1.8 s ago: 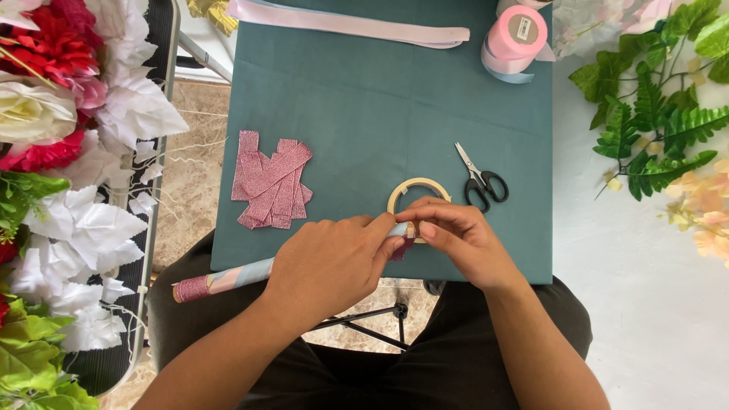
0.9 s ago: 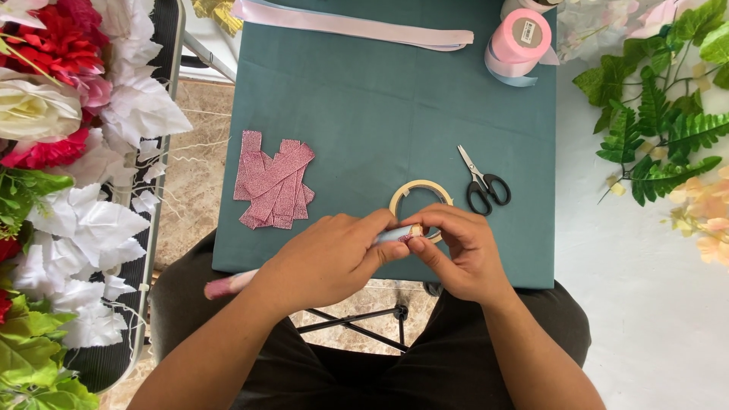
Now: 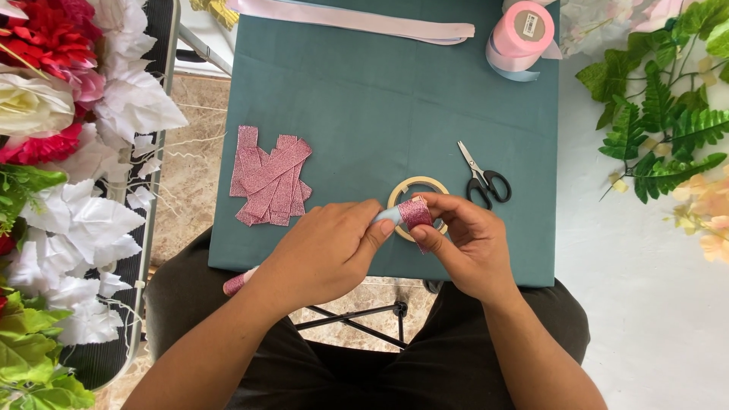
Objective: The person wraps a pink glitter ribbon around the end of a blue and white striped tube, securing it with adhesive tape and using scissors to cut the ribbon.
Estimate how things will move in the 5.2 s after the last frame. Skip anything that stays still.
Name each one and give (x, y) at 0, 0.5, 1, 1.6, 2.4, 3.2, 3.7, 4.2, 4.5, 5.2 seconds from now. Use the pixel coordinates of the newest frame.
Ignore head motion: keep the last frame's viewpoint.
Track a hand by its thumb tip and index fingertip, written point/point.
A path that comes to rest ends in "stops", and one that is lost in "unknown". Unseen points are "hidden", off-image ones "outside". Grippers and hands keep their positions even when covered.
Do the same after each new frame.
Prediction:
blue and pale pink striped tube: (328, 246) (344, 244) (342, 235) (328, 245) (326, 251) (326, 237) (309, 244) (312, 245) stops
left hand: (389, 217)/(372, 243) (391, 222)/(375, 262) (402, 236)/(390, 217) (389, 219)/(382, 227) (395, 218)/(375, 241) (401, 225)/(388, 222) (393, 221)/(372, 231) (401, 223)/(380, 240) (403, 221)/(378, 244) (405, 225)/(379, 249)

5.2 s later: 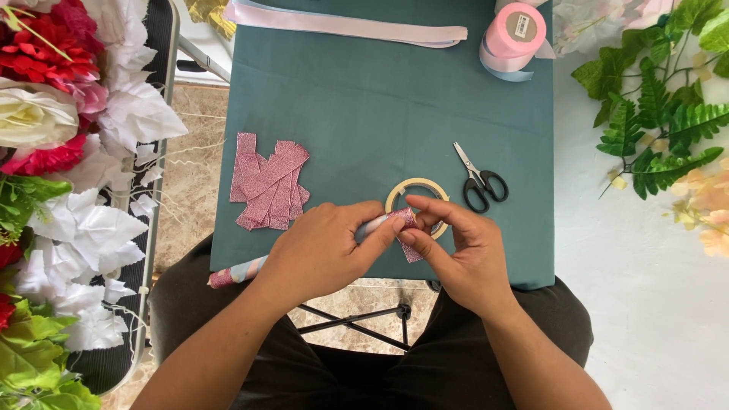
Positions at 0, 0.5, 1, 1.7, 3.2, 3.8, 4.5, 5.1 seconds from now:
blue and pale pink striped tube: (313, 248) (332, 256) (330, 247) (334, 257) (352, 271) (359, 282) (354, 269) (350, 264)
pink glitter ribbon strip: (407, 225) (416, 227) (416, 223) (414, 226) (419, 228) (421, 236) (421, 228) (421, 229)
left hand: (400, 226)/(376, 250) (399, 223)/(384, 263) (404, 227)/(388, 243) (405, 222)/(377, 264) (408, 217)/(385, 271) (409, 224)/(388, 276) (413, 242)/(395, 258) (411, 224)/(386, 269)
right hand: (399, 235)/(406, 198) (408, 237)/(409, 211) (412, 232)/(413, 203) (412, 239)/(417, 206) (419, 239)/(423, 209) (423, 244)/(426, 216) (423, 238)/(426, 213) (423, 236)/(420, 215)

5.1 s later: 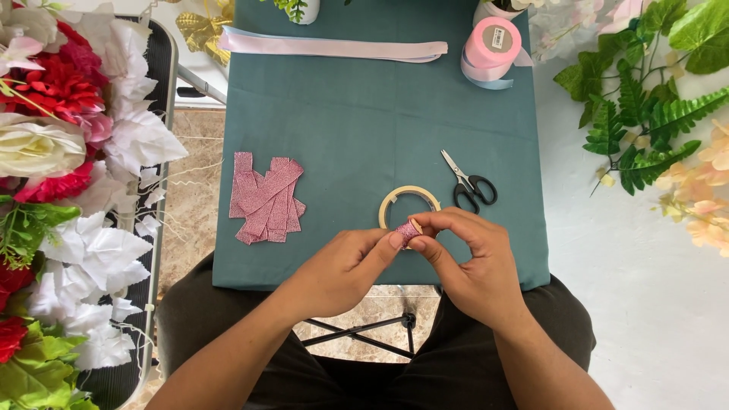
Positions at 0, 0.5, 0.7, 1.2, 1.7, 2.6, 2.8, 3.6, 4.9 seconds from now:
blue and pale pink striped tube: (342, 270) (354, 263) (357, 265) (208, 294) (179, 284) (149, 306) (206, 293) (336, 272) (338, 273)
pink glitter ribbon strip: (408, 232) (419, 228) (417, 225) (241, 210) (204, 193) (192, 217) (248, 203) (384, 204) (385, 214)
left hand: (398, 228)/(377, 273) (412, 236)/(400, 270) (403, 236)/(368, 272) (209, 254)/(251, 267) (172, 243)/(232, 250) (162, 248)/(198, 292) (237, 220)/(242, 286) (381, 212)/(367, 257) (382, 224)/(368, 260)
right hand: (410, 239)/(407, 219) (423, 232)/(417, 219) (431, 229)/(426, 206) (225, 276)/(220, 261) (151, 301)/(178, 312) (155, 279)/(164, 283) (307, 240)/(306, 245) (413, 219)/(410, 228) (396, 223)/(400, 230)

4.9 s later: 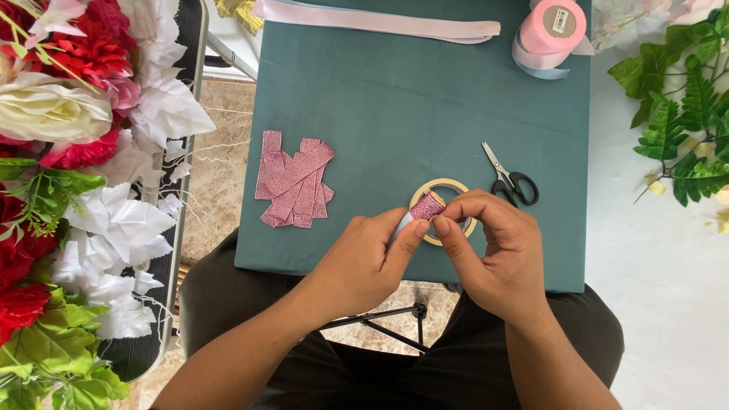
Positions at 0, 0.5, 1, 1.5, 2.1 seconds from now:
blue and pale pink striped tube: (370, 268) (377, 272) (374, 282) (374, 280) (383, 290)
pink glitter ribbon strip: (426, 208) (428, 214) (434, 216) (435, 218) (441, 220)
left hand: (422, 220)/(401, 255) (423, 228)/(405, 263) (427, 230)/(413, 274) (427, 231)/(412, 268) (428, 231)/(426, 271)
right hand: (438, 219)/(441, 228) (439, 220)/(446, 224) (437, 224)/(432, 207) (439, 223)/(430, 213) (446, 219)/(429, 216)

